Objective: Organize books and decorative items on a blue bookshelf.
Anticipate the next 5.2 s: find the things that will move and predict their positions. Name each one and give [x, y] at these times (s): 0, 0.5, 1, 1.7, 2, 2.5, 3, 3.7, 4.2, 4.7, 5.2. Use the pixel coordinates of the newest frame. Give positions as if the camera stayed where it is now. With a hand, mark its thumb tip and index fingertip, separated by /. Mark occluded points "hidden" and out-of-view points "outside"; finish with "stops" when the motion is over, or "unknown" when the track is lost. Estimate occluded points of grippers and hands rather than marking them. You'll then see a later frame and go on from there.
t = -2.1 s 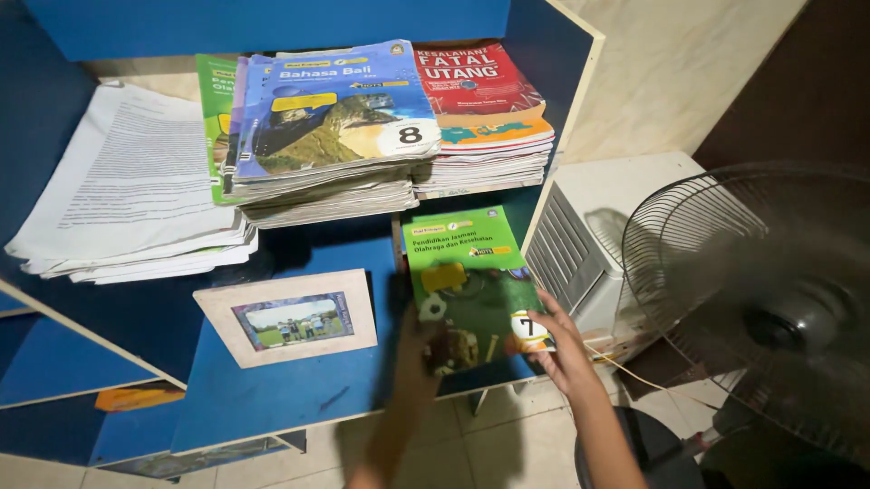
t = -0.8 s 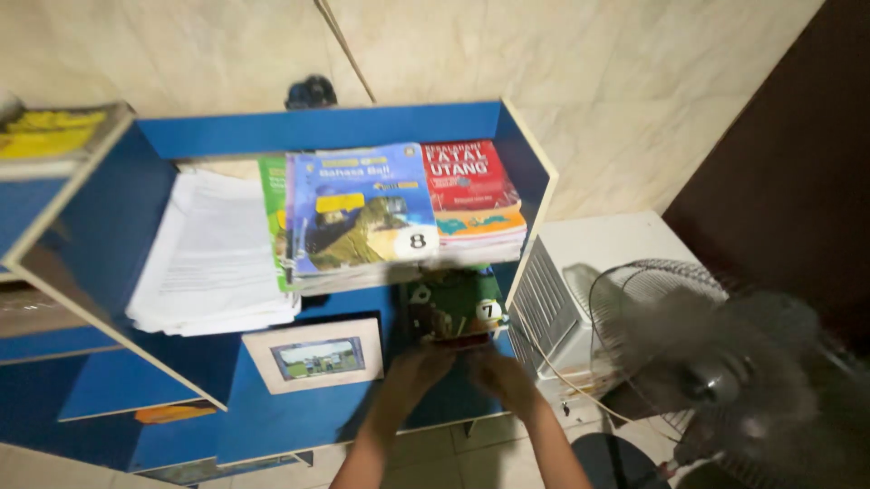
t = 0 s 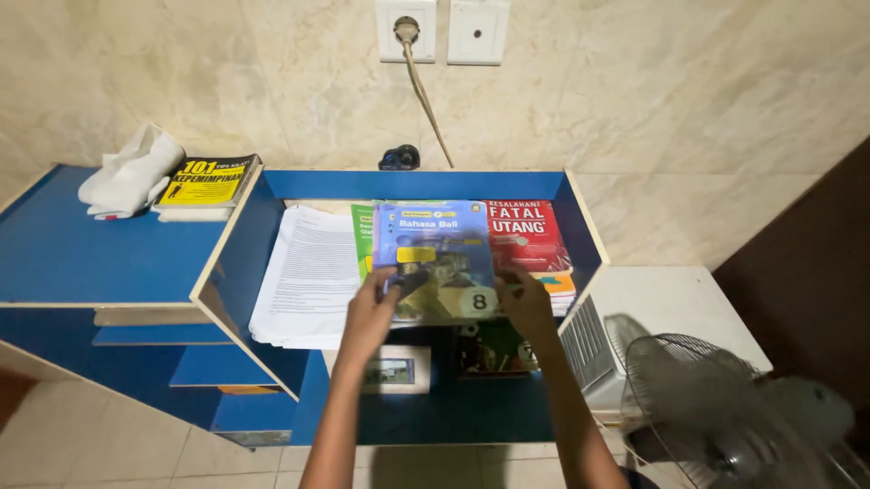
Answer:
blue Bahasa Bali 8 textbook: [438, 261] [438, 262] [451, 274] [436, 250] [427, 266] [501, 426] [546, 487] [510, 393] [516, 386] [511, 362] [503, 348]
left hand: [396, 288]/[391, 270] [422, 315]/[396, 287] [403, 332]/[396, 307] [403, 286]/[400, 258] [391, 296]/[385, 266] [463, 485]/[446, 408] outside/[487, 455] [488, 432]/[469, 384] [491, 454]/[458, 385] [491, 411]/[467, 376] [481, 381]/[468, 361]
right hand: [496, 282]/[498, 273] [476, 280]/[490, 267] [499, 290]/[504, 271] [494, 296]/[498, 255] [489, 321]/[498, 292] [577, 481]/[568, 418] outside/[589, 469] [550, 399]/[551, 379] [561, 405]/[563, 385] [546, 409]/[559, 383] [549, 380]/[539, 377]

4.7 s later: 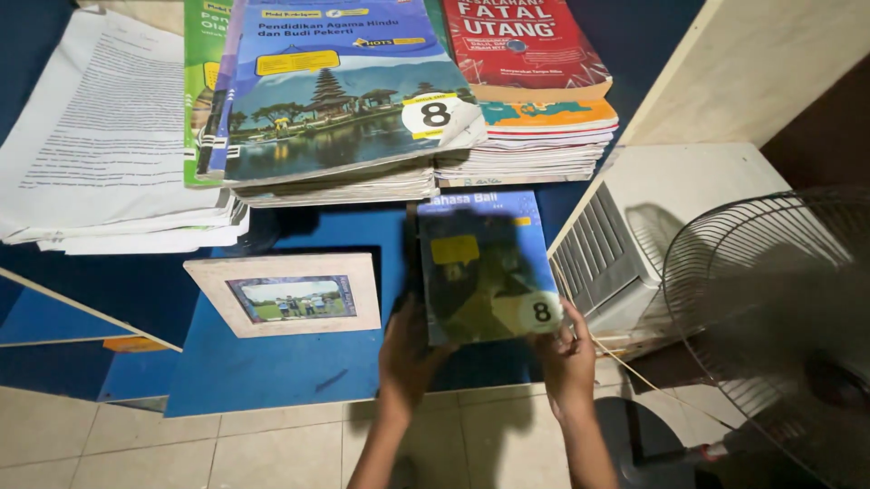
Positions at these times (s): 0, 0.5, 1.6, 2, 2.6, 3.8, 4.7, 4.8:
blue Bahasa Bali 8 textbook: [487, 264] [473, 241] [472, 259] [459, 236] stops
blue Pendidikan Agama Hindu 8 textbook: [347, 82] [347, 82] [347, 82] [347, 82] [349, 86] [369, 140] [448, 97] [456, 61]
left hand: [453, 346]/[415, 295] [439, 302]/[418, 273] [421, 313]/[431, 308] [388, 349]/[404, 321] [166, 94]/[165, 44] [263, 160]/[232, 112] [245, 136]/outside [226, 74]/outside
right hand: [535, 339]/[555, 301] [540, 298]/[525, 293] [539, 298]/[511, 300] [503, 329]/[499, 332] [465, 65]/[465, 46] [388, 92]/[439, 79] [695, 9]/[599, 5] outside

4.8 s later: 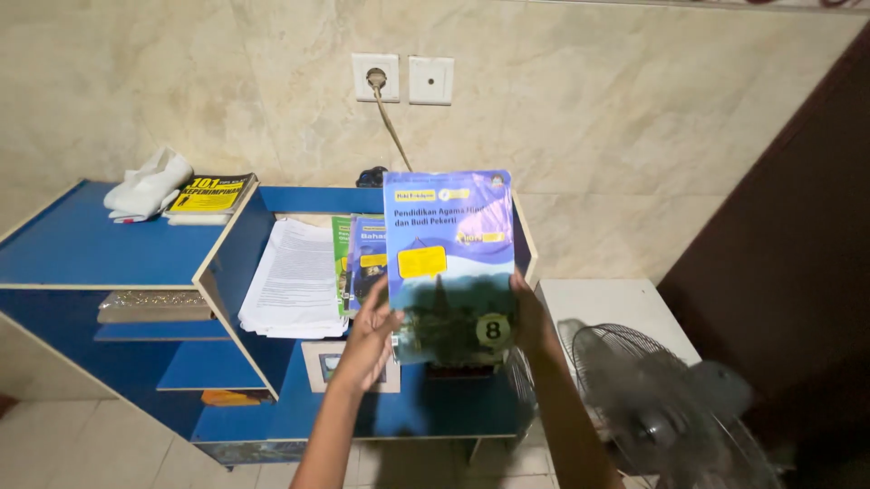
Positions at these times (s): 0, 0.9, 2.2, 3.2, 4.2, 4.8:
blue Pendidikan Agama Hindu 8 textbook: [451, 266] [460, 401] outside [407, 439] [451, 440] [450, 425]
left hand: [405, 315]/[393, 273] [405, 429]/[403, 392] [430, 460]/[446, 446] [279, 422]/[301, 402] [375, 447]/[375, 432] [424, 459]/[410, 416]
right hand: [515, 273]/[495, 258] [524, 377]/[500, 360] [457, 477]/[447, 466] [555, 384]/[548, 380] [483, 412]/[466, 402] [483, 438]/[495, 401]

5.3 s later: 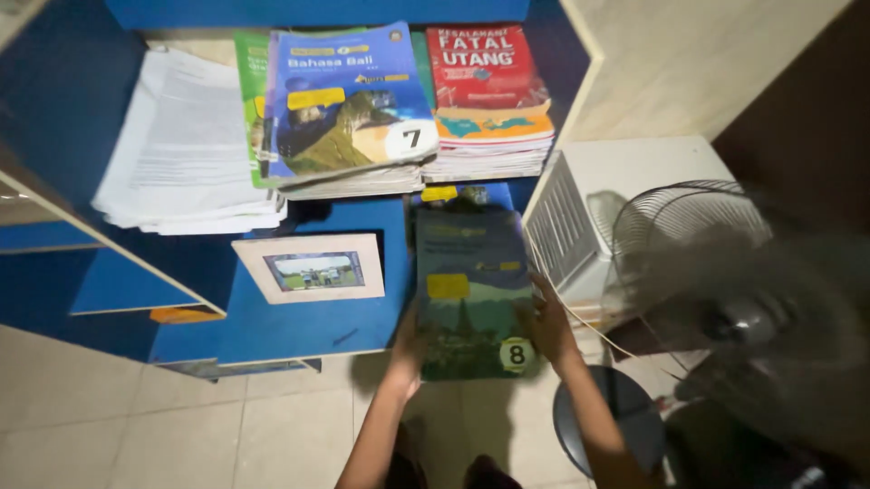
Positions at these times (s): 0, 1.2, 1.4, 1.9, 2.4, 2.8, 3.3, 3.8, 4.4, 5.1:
blue Pendidikan Agama Hindu 8 textbook: [474, 291] [456, 212] [453, 210] [461, 179] stops
blue Bahasa Bali 7 textbook: [351, 102] [351, 102] [351, 102] [351, 102] [351, 102] [355, 107] [382, 118] [391, 47] outside [484, 234]
left hand: [436, 330]/[419, 299] [439, 268]/[420, 247] [438, 264]/[419, 245] [394, 266]/[393, 255] [154, 180]/[229, 165] [103, 12]/[232, 59] outside/[270, 54] [305, 4]/outside outside [438, 263]/[412, 199]
right hand: [516, 309]/[527, 275] [517, 267]/[523, 259] [519, 259]/[520, 258] [533, 256]/[525, 253] [472, 163]/[465, 170] [407, 50]/[412, 44] [413, 49]/[432, 61] outside outside [574, 253]/[588, 180]

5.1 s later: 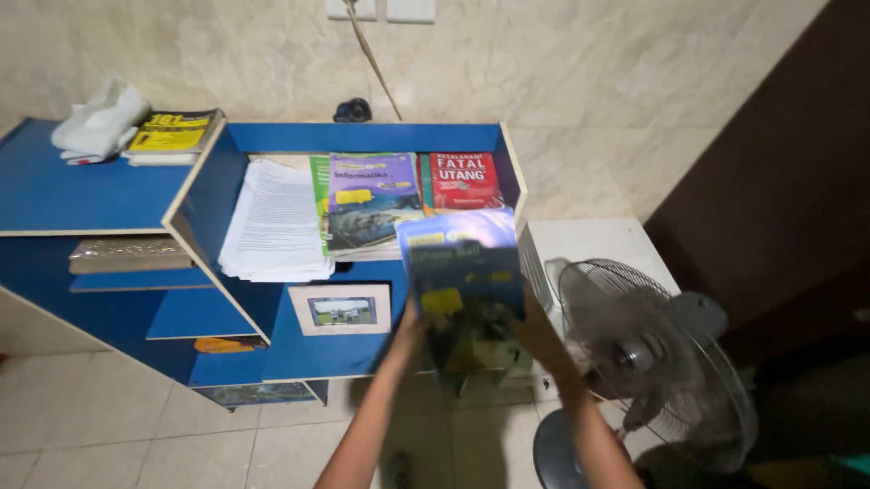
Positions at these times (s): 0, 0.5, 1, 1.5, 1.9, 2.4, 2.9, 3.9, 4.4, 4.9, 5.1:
blue Bahasa Bali 7 textbook: [465, 293] [472, 364] [462, 323] [466, 300] [463, 280] [462, 275] [463, 285] [452, 281] [448, 288] stops
purple Informatika 8 textbook: [374, 201] [374, 201] [374, 201] [374, 201] [374, 201] [374, 201] [374, 201] [374, 201] [374, 201] [387, 210] [394, 211]
left hand: [433, 311]/[422, 278] [435, 370]/[426, 329] [435, 326]/[422, 301] [438, 348]/[428, 324] [437, 321]/[430, 307] [439, 301]/[427, 286] [405, 310]/[429, 290] [430, 314]/[423, 298] [407, 333]/[404, 325] [337, 232]/[336, 226] [357, 219]/[346, 204]
right hand: [498, 309]/[507, 275] [494, 385]/[505, 341] [495, 353]/[502, 328] [497, 321]/[503, 304] [510, 302]/[502, 296] [495, 302]/[500, 293] [518, 309]/[488, 292] [482, 310]/[480, 302] [455, 320]/[444, 315] [445, 211]/[439, 210] [424, 216]/[435, 203]

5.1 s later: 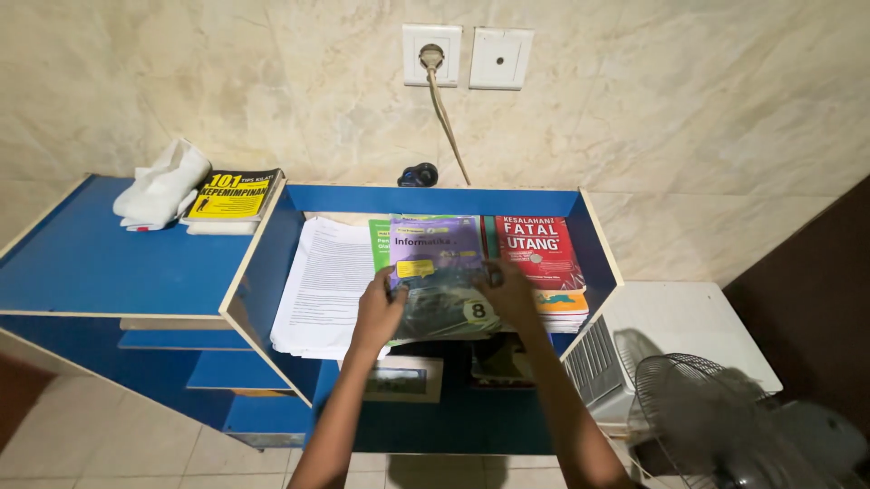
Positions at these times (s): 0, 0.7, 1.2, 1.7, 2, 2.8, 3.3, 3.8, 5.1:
purple Informatika 8 textbook: [442, 276] [458, 281] [451, 255] [465, 257] [472, 247] [477, 251] [452, 288] [470, 323] [508, 447]
left hand: [402, 285]/[391, 266] [420, 280]/[413, 253] [393, 254]/[402, 232] [441, 236]/[478, 246] [455, 231]/[481, 239] [403, 282]/[409, 278] [468, 239]/[449, 230] [434, 261]/[415, 247] [467, 457]/[464, 437]
right hand: [474, 279]/[485, 264] [493, 276]/[500, 276] [512, 245]/[497, 231] [487, 245]/[472, 239] [498, 241]/[482, 237] [586, 214]/[574, 208] [589, 266]/[584, 254] [543, 312]/[528, 299] [544, 477]/[549, 445]

